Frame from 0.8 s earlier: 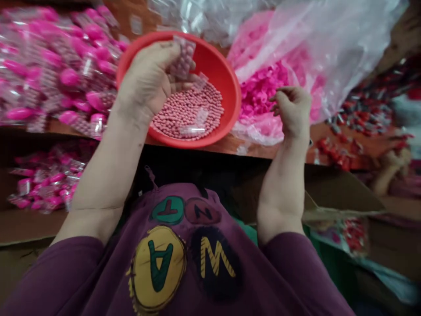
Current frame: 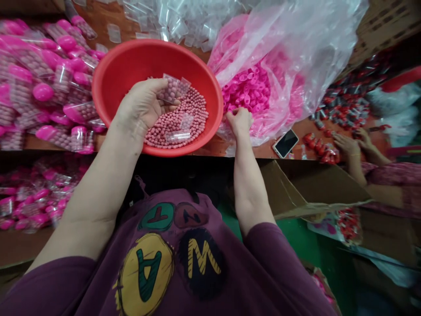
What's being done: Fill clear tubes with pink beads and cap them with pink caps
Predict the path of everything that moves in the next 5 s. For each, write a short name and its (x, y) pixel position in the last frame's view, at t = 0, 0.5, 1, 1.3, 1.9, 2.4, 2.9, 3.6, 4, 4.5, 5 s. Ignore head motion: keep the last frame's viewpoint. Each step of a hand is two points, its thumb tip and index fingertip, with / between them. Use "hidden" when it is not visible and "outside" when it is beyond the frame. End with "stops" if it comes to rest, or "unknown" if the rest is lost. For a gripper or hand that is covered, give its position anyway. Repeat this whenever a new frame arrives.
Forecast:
clear plastic tube: (170, 89) (177, 91) (175, 86) (173, 89) (175, 94) (175, 93) (173, 95) (171, 94) (171, 93) (173, 97) (174, 101)
pink flip-top cap: hidden (215, 62) (180, 67) (169, 70) (174, 76) (175, 77) (171, 79) (169, 78) (167, 73) (173, 81) (171, 83)
left hand: (173, 81)/(171, 82) (181, 92)/(180, 83) (180, 85)/(178, 80) (177, 81)/(174, 80) (184, 81)/(174, 83) (183, 82)/(174, 85) (179, 83)/(171, 86) (179, 80)/(171, 83) (176, 74)/(170, 78) (182, 78)/(176, 82) (188, 82)/(179, 87)
right hand: (230, 113)/(230, 112) (221, 66)/(220, 64) (187, 75)/(185, 60) (182, 80)/(173, 75) (177, 78)/(177, 86) (178, 81)/(177, 83) (175, 84)/(171, 84) (177, 84)/(169, 83) (161, 102)/(166, 76) (164, 105)/(167, 87) (161, 108)/(168, 85)

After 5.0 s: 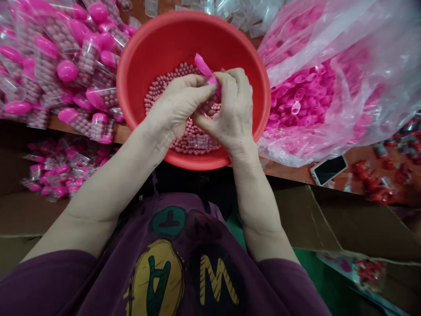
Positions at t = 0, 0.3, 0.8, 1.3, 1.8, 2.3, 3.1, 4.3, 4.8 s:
clear plastic tube: (208, 101) (208, 101) (206, 96) (214, 111) (205, 92) (209, 89) (211, 90) (167, 31) hidden
pink flip-top cap: (210, 76) (208, 74) (210, 71) (231, 97) (218, 73) (223, 69) (223, 70) (161, 2) hidden
left hand: (234, 79)/(220, 84) (222, 79)/(218, 84) (215, 73)/(214, 71) (232, 95)/(228, 96) (220, 64)/(217, 69) (216, 68)/(224, 65) (222, 58)/(221, 74) outside unknown
right hand: (189, 106)/(203, 78) (189, 106)/(205, 78) (191, 107)/(214, 62) (256, 60)/(218, 57) (188, 111)/(212, 48) (193, 105)/(220, 39) (195, 105)/(214, 56) (204, 95)/(229, 49) (212, 96)/(205, 87)

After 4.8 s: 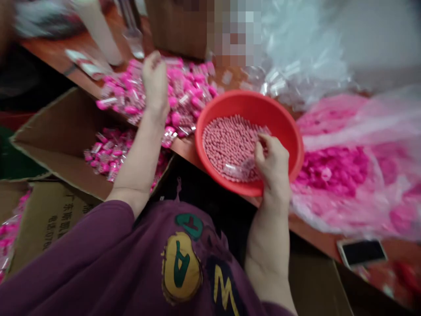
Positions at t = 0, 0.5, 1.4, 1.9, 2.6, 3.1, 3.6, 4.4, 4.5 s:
clear plastic tube: hidden hidden (250, 129) (247, 128) (243, 126) (251, 115) (253, 129) (263, 139) (262, 140)
clear plastic tube: hidden (230, 171) (255, 143) (255, 144) (252, 141) (256, 135) (265, 143) (261, 146) (261, 148)
right hand: (256, 144)/(252, 136) (229, 171)/(229, 167) (245, 145)/(259, 131) (246, 145)/(251, 133) (249, 143)/(257, 135) (248, 143)/(256, 131) (252, 145)/(264, 129) (249, 152)/(266, 128) (252, 150)/(261, 131)

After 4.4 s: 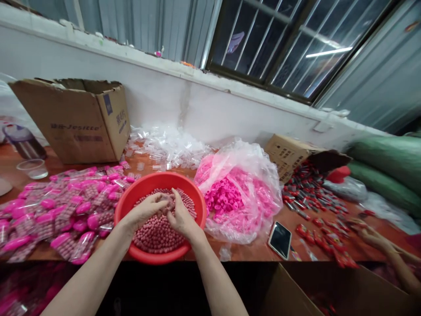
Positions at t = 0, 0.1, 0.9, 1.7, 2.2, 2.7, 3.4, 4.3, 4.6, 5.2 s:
clear plastic tube: (164, 199) (165, 200) (146, 188) (123, 179) (127, 179) (162, 197) (166, 200) (160, 198) (160, 204) (161, 206)
clear plastic tube: (172, 203) (172, 204) (164, 212) (159, 207) (155, 203) (171, 193) hidden hidden hidden hidden
left hand: (173, 204)/(172, 201) (171, 201)/(171, 199) (150, 189)/(153, 185) (128, 177)/(129, 175) (132, 174)/(134, 177) (164, 209)/(170, 197) (163, 203)/(167, 199) (163, 195)/(159, 198) (162, 202)/(161, 201) (163, 206)/(162, 203)
right hand: (167, 211)/(168, 189) (167, 209)/(167, 193) (160, 217)/(158, 208) (153, 208)/(153, 211) (152, 209)/(149, 200) (161, 197)/(172, 182) (171, 194)/(168, 192) (161, 197)/(168, 199) (195, 187)/(192, 183) (209, 200)/(209, 196)

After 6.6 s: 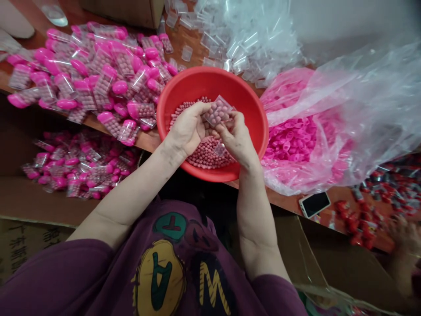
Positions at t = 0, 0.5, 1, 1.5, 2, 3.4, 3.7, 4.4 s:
clear plastic tube: (218, 112) (211, 109) (213, 120) (207, 104) (202, 105) hidden hidden (216, 103)
pink flip-top cap: hidden hidden hidden hidden hidden hidden (279, 112) (227, 92)
left hand: (214, 102)/(224, 101) (208, 98)/(219, 99) (216, 110)/(218, 111) (202, 86)/(210, 99) (197, 92)/(202, 95) unknown
right hand: (215, 121)/(217, 116) (204, 159)/(202, 160) (230, 108)/(225, 109) (220, 114)/(219, 115) (199, 132)/(194, 131) (288, 140)/(283, 143) (312, 104)/(286, 103) (235, 93)/(228, 85)

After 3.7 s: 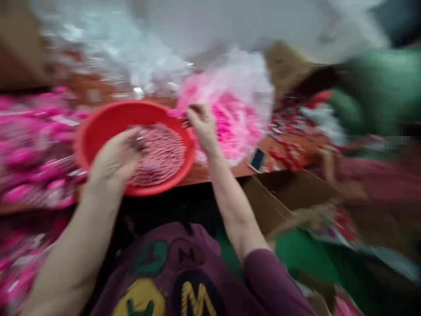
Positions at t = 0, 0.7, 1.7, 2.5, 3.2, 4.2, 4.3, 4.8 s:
pink flip-top cap: (178, 113) (128, 115) (130, 117) (134, 121) outside hidden hidden hidden
right hand: (187, 102)/(182, 105) (133, 114)/(128, 110) (141, 115)/(135, 103) (125, 133)/(128, 114) (131, 141)/(129, 134) (125, 161)/(127, 163) (124, 167)/(124, 167) (119, 142)/(117, 132)

